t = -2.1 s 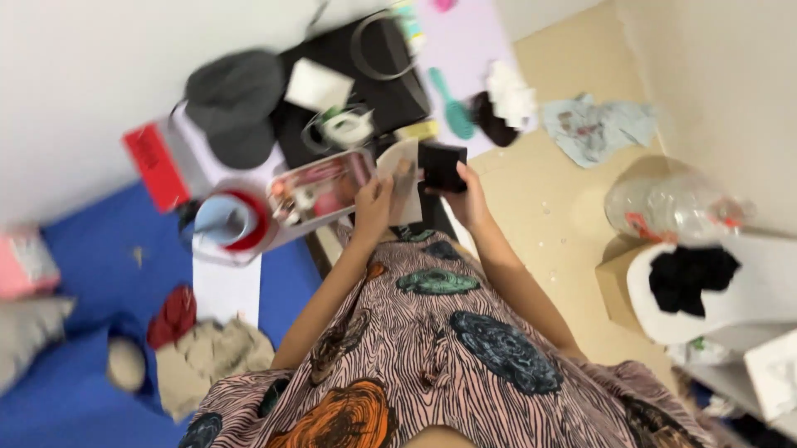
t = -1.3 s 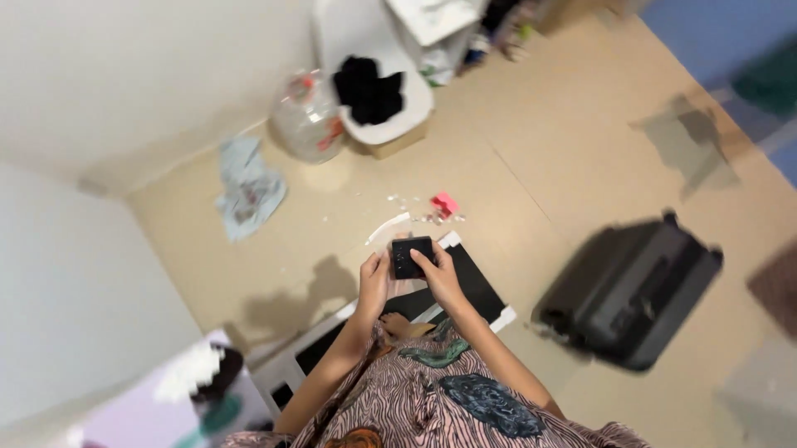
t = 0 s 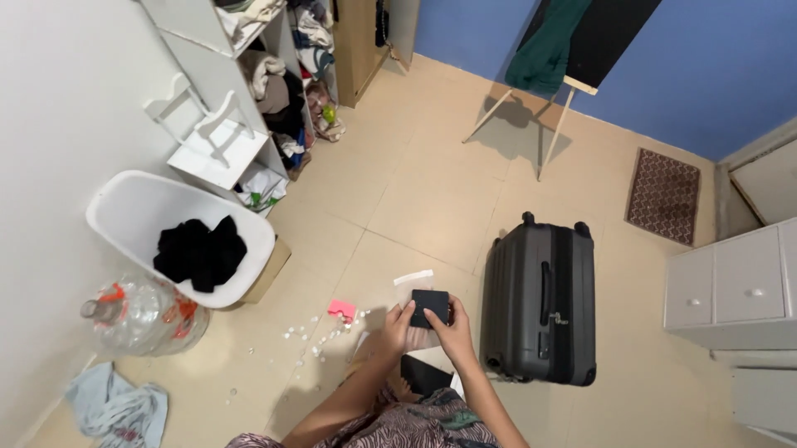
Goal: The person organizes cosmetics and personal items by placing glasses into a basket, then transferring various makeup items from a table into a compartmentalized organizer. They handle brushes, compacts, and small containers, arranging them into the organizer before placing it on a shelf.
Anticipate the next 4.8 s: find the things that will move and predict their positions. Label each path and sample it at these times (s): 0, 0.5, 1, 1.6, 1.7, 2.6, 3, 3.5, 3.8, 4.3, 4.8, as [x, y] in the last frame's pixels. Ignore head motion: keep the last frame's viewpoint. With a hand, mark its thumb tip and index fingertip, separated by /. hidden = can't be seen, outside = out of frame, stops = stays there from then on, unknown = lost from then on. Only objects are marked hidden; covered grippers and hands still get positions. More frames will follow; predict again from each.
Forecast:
black square compact: [430, 309] [441, 183] [428, 78] outside outside outside outside outside outside hidden hidden
translucent plastic pouch: [413, 305] [429, 178] [415, 84] outside outside outside outside outside outside hidden hidden
left hand: [418, 299]/[418, 307] [433, 172]/[438, 176] [419, 78]/[420, 83] outside outside outside outside outside outside outside [309, 39]/[325, 40]
right hand: [427, 309]/[439, 294] [440, 184]/[445, 179] [427, 80]/[430, 80] outside outside outside outside outside outside outside [297, 49]/[296, 45]

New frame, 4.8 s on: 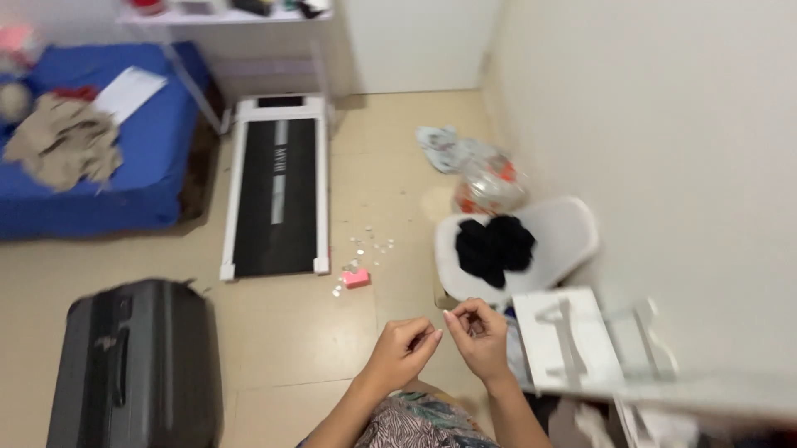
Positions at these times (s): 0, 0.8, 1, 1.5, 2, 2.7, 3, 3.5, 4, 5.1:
white compartmented makeup organizer: [197, 6] [197, 6] [197, 6] [197, 6] [197, 6] [205, 3] [205, 3] [204, 9] [205, 20] [224, 25]
left hand: [440, 332]/[421, 350] [256, 150]/[251, 167] [222, 119]/[221, 131] [164, 27]/[161, 39] outside outside/[166, 7] outside/[170, 4] outside/[167, 1] [174, 11]/[172, 20] [189, 9]/[194, 20]
right hand: [447, 314]/[454, 319] [283, 147]/[289, 149] [247, 126]/[250, 125] [188, 27]/[191, 27] outside [214, 3]/[235, 10] [215, 2]/[229, 4] [223, 12]/[236, 15] [215, 11]/[233, 17] [231, 29]/[248, 32]

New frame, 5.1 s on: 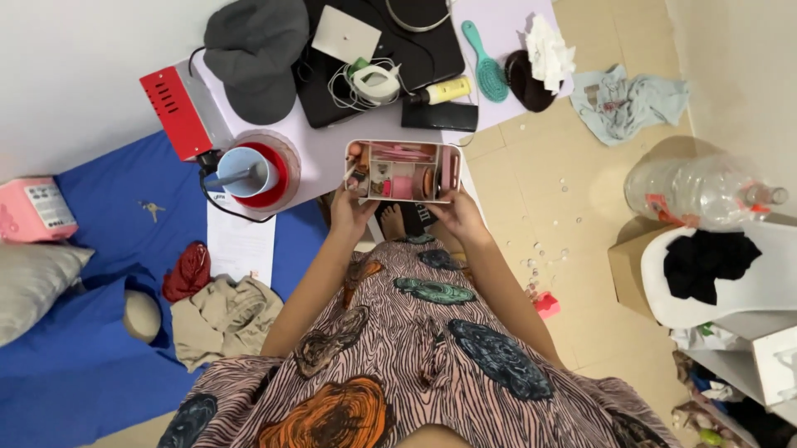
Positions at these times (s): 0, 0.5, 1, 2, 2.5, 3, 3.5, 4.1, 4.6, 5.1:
white compartmented makeup organizer: [402, 172] [504, 199] [637, 320] outside outside outside outside outside outside outside
left hand: [362, 189]/[350, 175] [453, 193]/[449, 175] [599, 283]/[594, 264] outside outside outside outside outside outside outside
right hand: [441, 199]/[446, 174] [523, 237]/[530, 220] [618, 359]/[637, 355] outside outside outside outside outside outside outside

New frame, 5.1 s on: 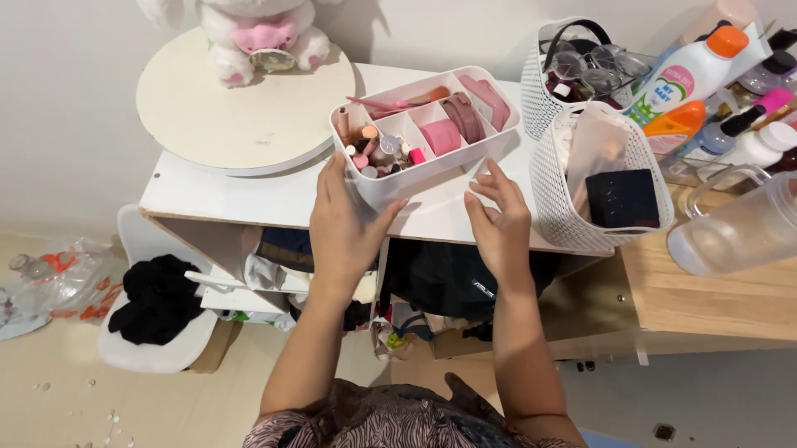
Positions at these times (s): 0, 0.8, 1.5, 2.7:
white compartmented makeup organizer: [425, 134] [454, 90] [457, 69] hidden
left hand: [407, 203]/[341, 155] [398, 135]/[372, 111] [398, 104]/[390, 108] outside
right hand: [470, 197]/[493, 162] [459, 178]/[493, 137] [444, 144]/[492, 111] [31, 406]/outside

